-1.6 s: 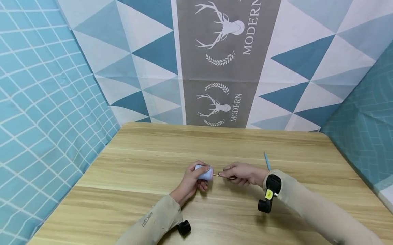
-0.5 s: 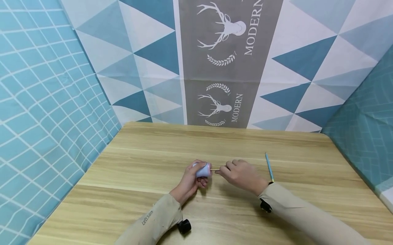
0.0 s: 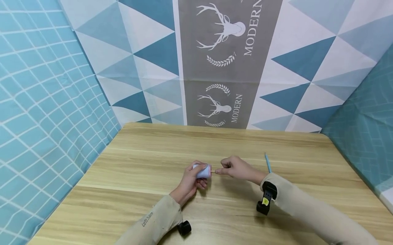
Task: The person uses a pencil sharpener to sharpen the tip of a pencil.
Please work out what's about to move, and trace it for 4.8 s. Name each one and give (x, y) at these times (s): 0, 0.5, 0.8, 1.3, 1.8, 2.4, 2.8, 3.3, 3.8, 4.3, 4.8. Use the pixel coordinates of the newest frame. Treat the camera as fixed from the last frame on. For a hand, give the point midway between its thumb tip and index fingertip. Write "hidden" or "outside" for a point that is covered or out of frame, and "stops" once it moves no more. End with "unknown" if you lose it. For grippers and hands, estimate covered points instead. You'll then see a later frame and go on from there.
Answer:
right hand: (220, 172) (221, 176) (225, 177) (221, 174) (221, 175) (224, 179) (227, 172) (225, 178) (227, 175) (230, 179) (227, 176)

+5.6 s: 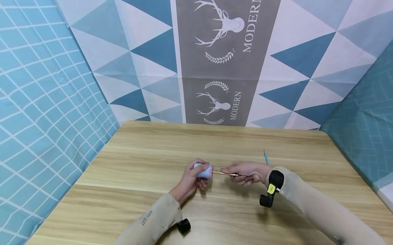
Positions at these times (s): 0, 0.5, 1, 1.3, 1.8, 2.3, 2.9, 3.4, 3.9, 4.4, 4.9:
golden brown pencil: (233, 175) (233, 170) (230, 171) (232, 173) (233, 172) (235, 172) (242, 166) (271, 148) (284, 153) (281, 162) (280, 164)
right hand: (225, 175) (225, 172) (221, 173) (224, 174) (225, 175) (234, 175) (238, 167) (265, 146) (281, 150) (279, 160) (278, 162)

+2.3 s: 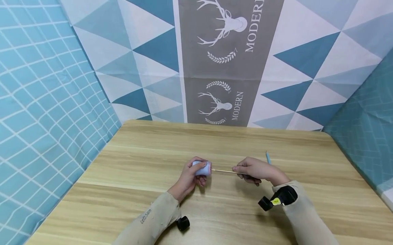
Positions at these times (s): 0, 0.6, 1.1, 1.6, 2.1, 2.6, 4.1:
lavender and pink pencil sharpener: (202, 168) (201, 167) (200, 167) (201, 167) (201, 167) (202, 168) (177, 155)
golden brown pencil: (236, 173) (243, 166) (273, 149) (286, 154) (283, 163) stops
left hand: (202, 164) (201, 164) (201, 163) (201, 163) (201, 163) (202, 164) (175, 156)
right hand: (236, 176) (239, 167) (267, 147) (283, 151) (281, 161) (280, 163) (281, 153)

